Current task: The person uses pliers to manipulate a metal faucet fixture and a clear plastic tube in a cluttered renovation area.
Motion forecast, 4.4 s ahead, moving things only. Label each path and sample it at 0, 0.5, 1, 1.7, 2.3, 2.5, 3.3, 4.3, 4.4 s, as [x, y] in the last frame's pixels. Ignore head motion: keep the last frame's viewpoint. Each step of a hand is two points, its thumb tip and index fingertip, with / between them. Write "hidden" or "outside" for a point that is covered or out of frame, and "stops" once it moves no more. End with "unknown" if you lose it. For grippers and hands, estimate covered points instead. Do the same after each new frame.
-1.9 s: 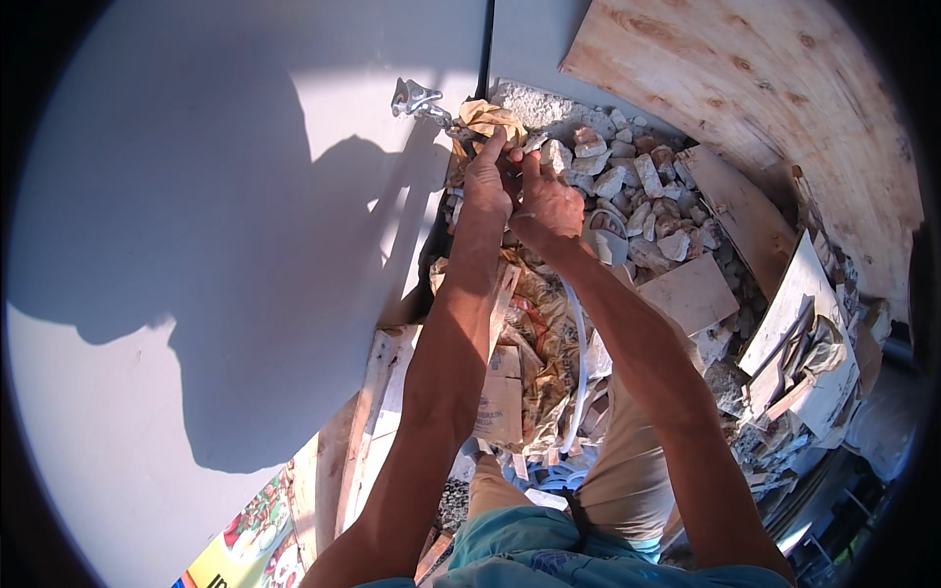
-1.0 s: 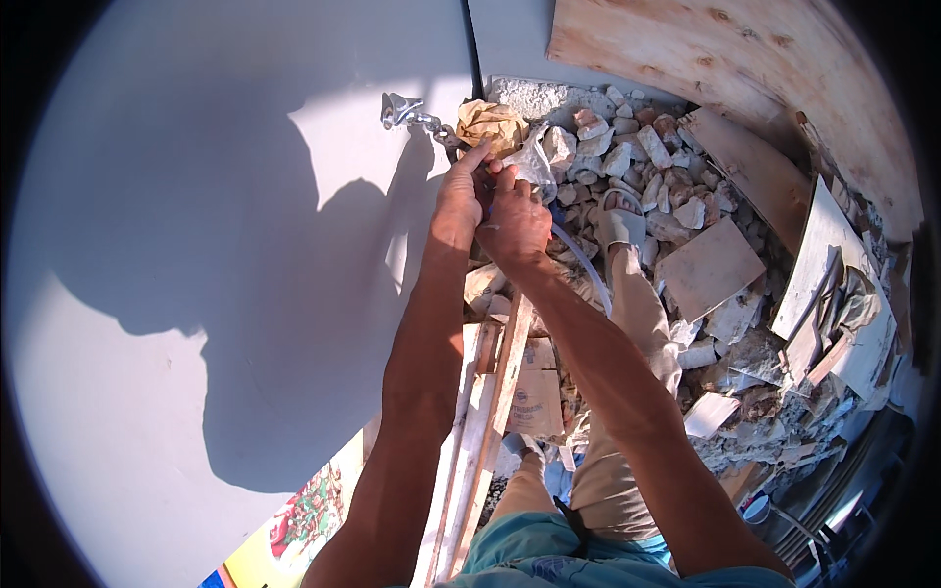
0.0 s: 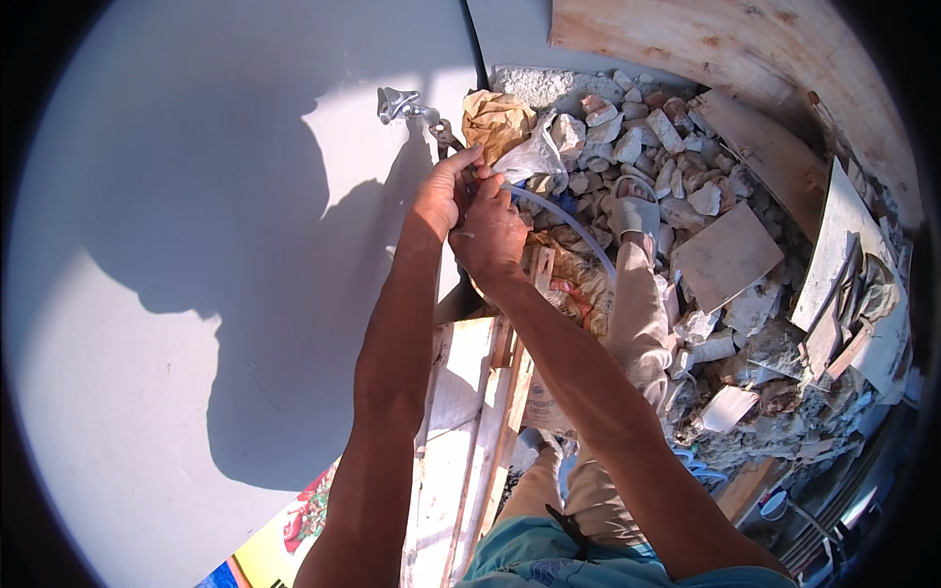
red-handled pliers: [465, 182] [457, 189] [466, 184] [484, 166] [490, 166] [487, 169] [470, 184] [450, 190] [450, 193]
left hand: [481, 147]/[476, 160] [473, 156]/[467, 169] [474, 146]/[475, 165] [456, 131]/[490, 142] [479, 120]/[490, 141] [483, 126]/[489, 147] [478, 145]/[478, 162] [468, 156]/[464, 172] [467, 154]/[464, 170]
right hand: [458, 227]/[502, 179] [442, 232]/[486, 191] [450, 234]/[494, 177] [510, 179]/[493, 165] [513, 179]/[502, 195] [508, 185]/[495, 210] [477, 215]/[466, 227] [446, 228]/[435, 232] [451, 228]/[439, 234]

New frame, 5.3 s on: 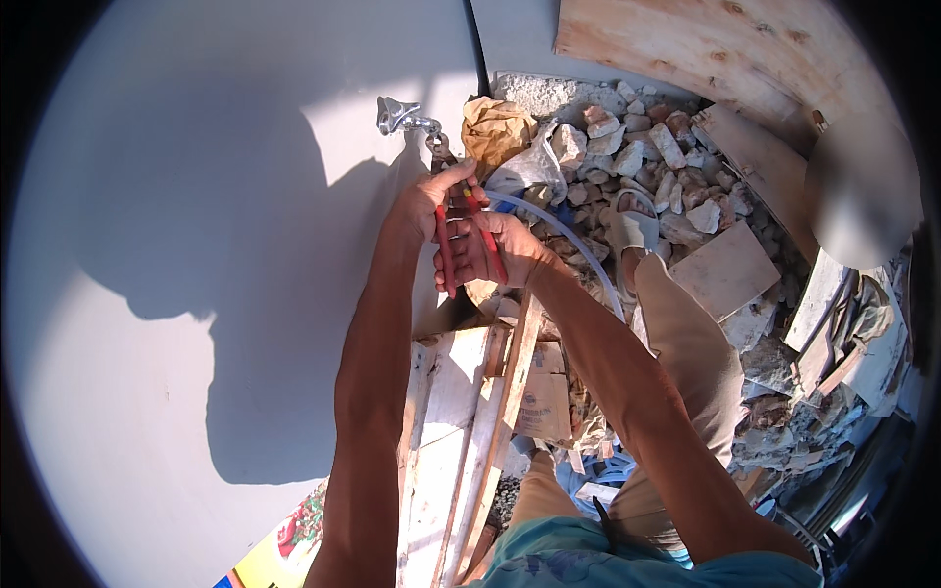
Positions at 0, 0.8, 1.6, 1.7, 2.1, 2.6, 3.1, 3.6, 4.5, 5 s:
red-handled pliers: [457, 203] [440, 209] [432, 212] [432, 211] [434, 211] [452, 220] [459, 305] [461, 345] [483, 395] [482, 385]
left hand: [472, 161]/[469, 181] [457, 172]/[453, 196] [451, 174]/[447, 196] [452, 173]/[447, 196] [453, 172]/[450, 194] [469, 187]/[467, 204] [444, 278]/[458, 286] [441, 325]/[460, 330] [454, 378]/[476, 363] [450, 356]/[481, 358]
right hand: [472, 210]/[439, 238] [438, 242]/[421, 248] [429, 247]/[412, 247] [430, 246]/[412, 247] [432, 244]/[415, 248] [454, 261]/[439, 244] [481, 311]/[476, 314] [497, 341]/[492, 336] [495, 419]/[491, 406] [491, 407]/[478, 391]

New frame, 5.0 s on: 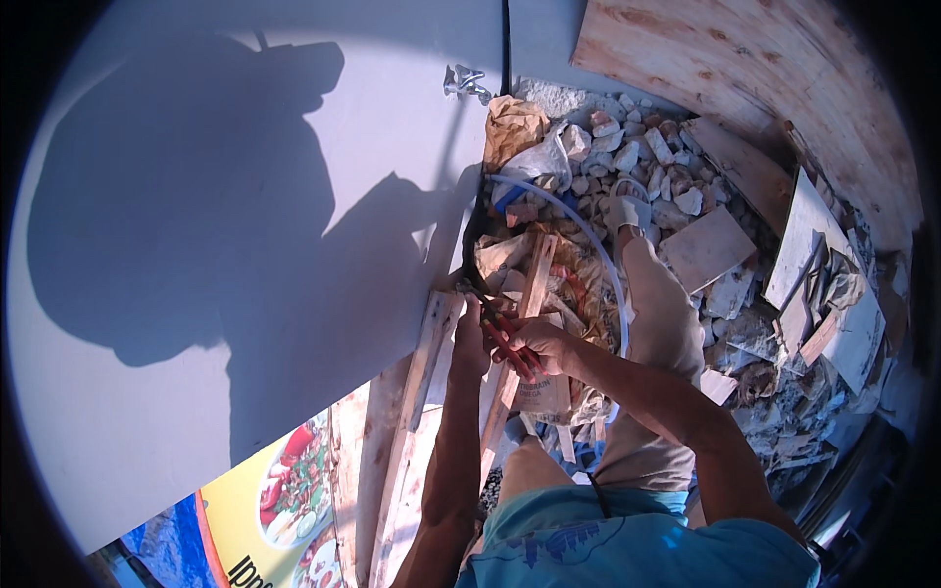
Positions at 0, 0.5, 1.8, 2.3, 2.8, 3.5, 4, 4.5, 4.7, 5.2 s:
red-handled pliers: [498, 328] [559, 219] [581, 182] [579, 181] [573, 182] [575, 168] [571, 177] [560, 179] stops
left hand: [471, 297]/[497, 306] [466, 112]/[444, 93] [469, 81]/[451, 79] [465, 81]/[444, 79] [471, 80]/[448, 81] [468, 71]/[444, 83] [461, 80]/[442, 80] [458, 87]/[447, 75] stops
right hand: [507, 348]/[494, 335] [554, 242]/[544, 233] [580, 202]/[568, 191] [577, 199]/[568, 189] [572, 201]/[564, 192] [575, 190]/[567, 182] [566, 193]/[562, 188] [558, 196]/[553, 189] [555, 199]/[550, 192] [554, 203]/[541, 193]

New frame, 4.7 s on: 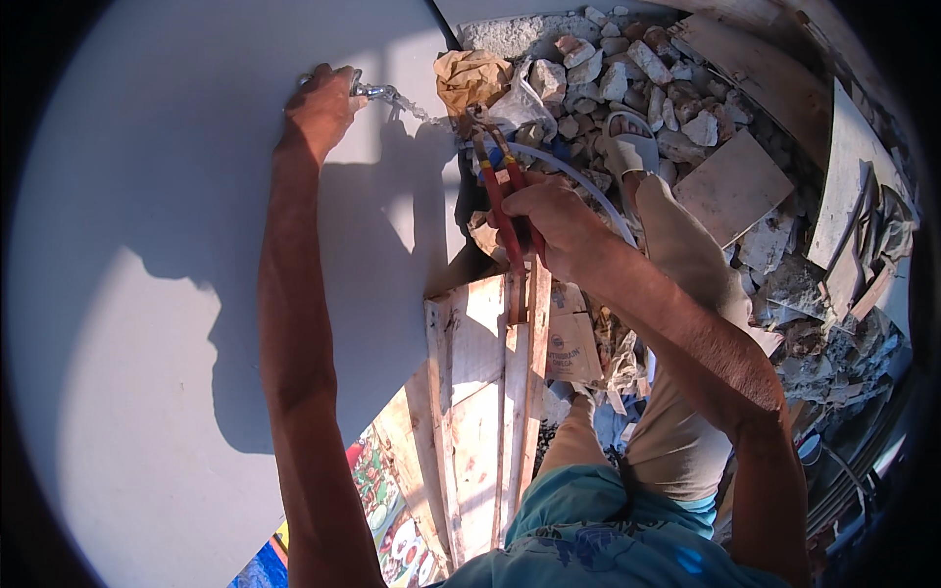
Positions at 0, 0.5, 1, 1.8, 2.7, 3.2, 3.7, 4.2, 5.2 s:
red-handled pliers: [501, 175] [503, 177] [501, 179] [486, 177] [481, 196] [487, 200] [500, 192] [488, 194] [481, 188]
chrome faucet with handle: [359, 90] [366, 88] [366, 88] [369, 88] [356, 89] [356, 89] [382, 79] [372, 90] [375, 84]
left hand: [362, 95]/[349, 82] [367, 88]/[351, 80] [357, 92]/[356, 73] [349, 96]/[358, 76] [475, 206]/[483, 213] [470, 203]/[485, 202] [370, 96]/[348, 77] [352, 94]/[363, 78] [356, 93]/[363, 72]
right hand: [505, 203]/[498, 194] [506, 207]/[490, 193] [507, 211]/[492, 197] [498, 216]/[486, 196] [487, 227]/[478, 212] [488, 231]/[480, 217] [494, 225]/[480, 215] [487, 219]/[474, 212] [482, 224]/[465, 211]

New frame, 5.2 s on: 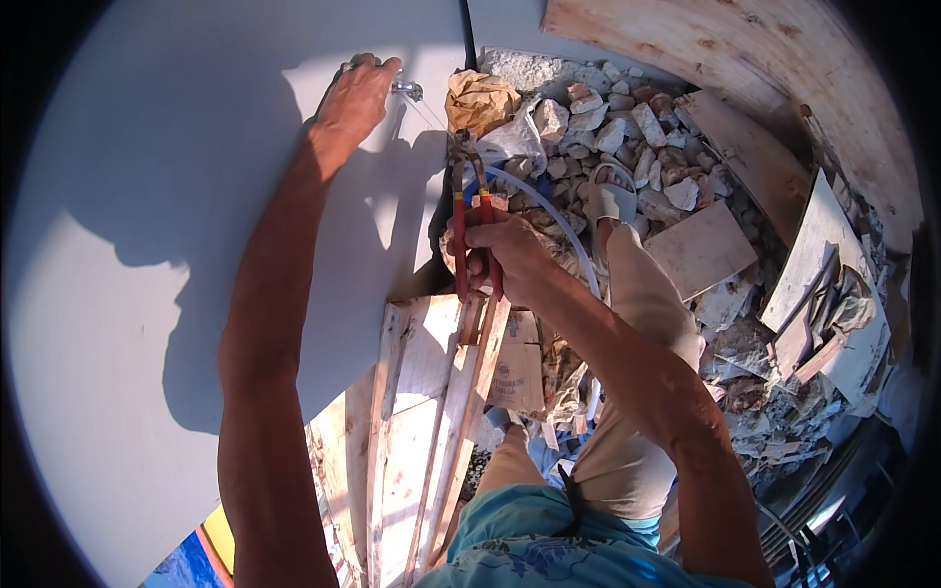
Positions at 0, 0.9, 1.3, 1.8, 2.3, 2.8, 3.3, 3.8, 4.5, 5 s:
red-handled pliers: [472, 206] [454, 200] [437, 187] [424, 160] [425, 164] [432, 170] [427, 170] [431, 174] [468, 152] [489, 132]
left hand: [375, 87]/[388, 70] [443, 207]/[452, 217] [416, 195]/[422, 208] [405, 168]/[412, 169] [417, 159]/[427, 160] [424, 141]/[445, 147] [420, 136]/[440, 155] [440, 137]/[449, 155] [467, 117]/[472, 133] [472, 100]/[489, 112]
right hand: [467, 240]/[452, 225] [468, 242]/[462, 229] [465, 199]/[464, 206] [446, 173]/[446, 180] [436, 177]/[433, 182] [435, 181]/[424, 197] [438, 188]/[406, 203] [435, 188]/[417, 206] [473, 172]/[469, 198] [502, 140]/[508, 173]

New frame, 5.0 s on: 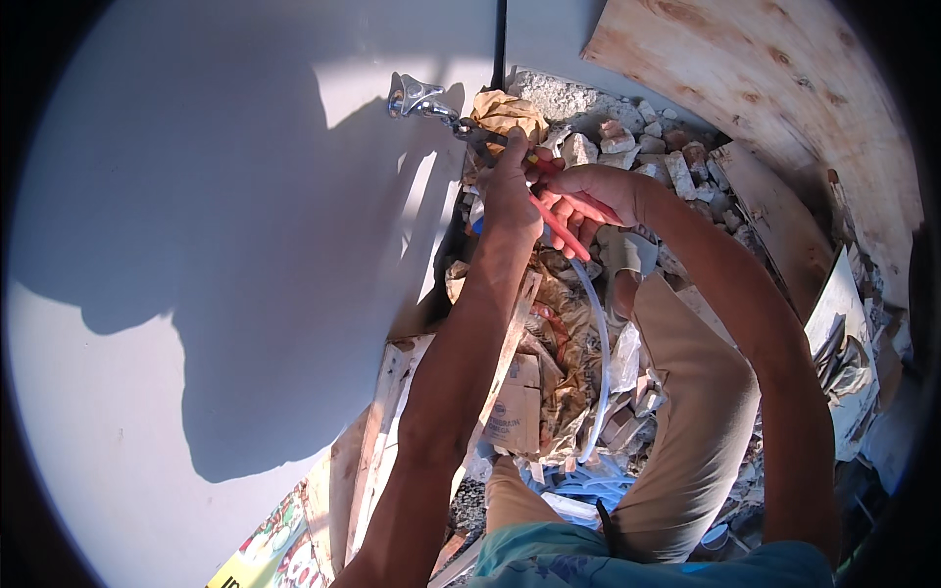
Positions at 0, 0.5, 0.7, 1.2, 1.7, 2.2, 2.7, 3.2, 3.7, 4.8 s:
red-handled pliers: [531, 173] [526, 178] [527, 177] [534, 164] [546, 129] [546, 89] [578, 143] [544, 213] [536, 190] [536, 133]
left hand: [516, 132]/[532, 148] [508, 140]/[530, 149] [505, 134]/[526, 144] [512, 125]/[529, 131] [462, 381]/[470, 372] [431, 510]/[432, 511] [447, 456]/[451, 451] [518, 246]/[538, 238] [526, 193]/[530, 199] [529, 146]/[532, 139]
right hand: [546, 187]/[546, 222] [543, 226]/[564, 166] [549, 226]/[567, 162] [568, 194]/[565, 143] [595, 145]/[573, 98] [595, 93]/[545, 51] [624, 172]/[592, 136] [582, 264]/[543, 234] [575, 210]/[558, 195] [571, 110]/[548, 102]

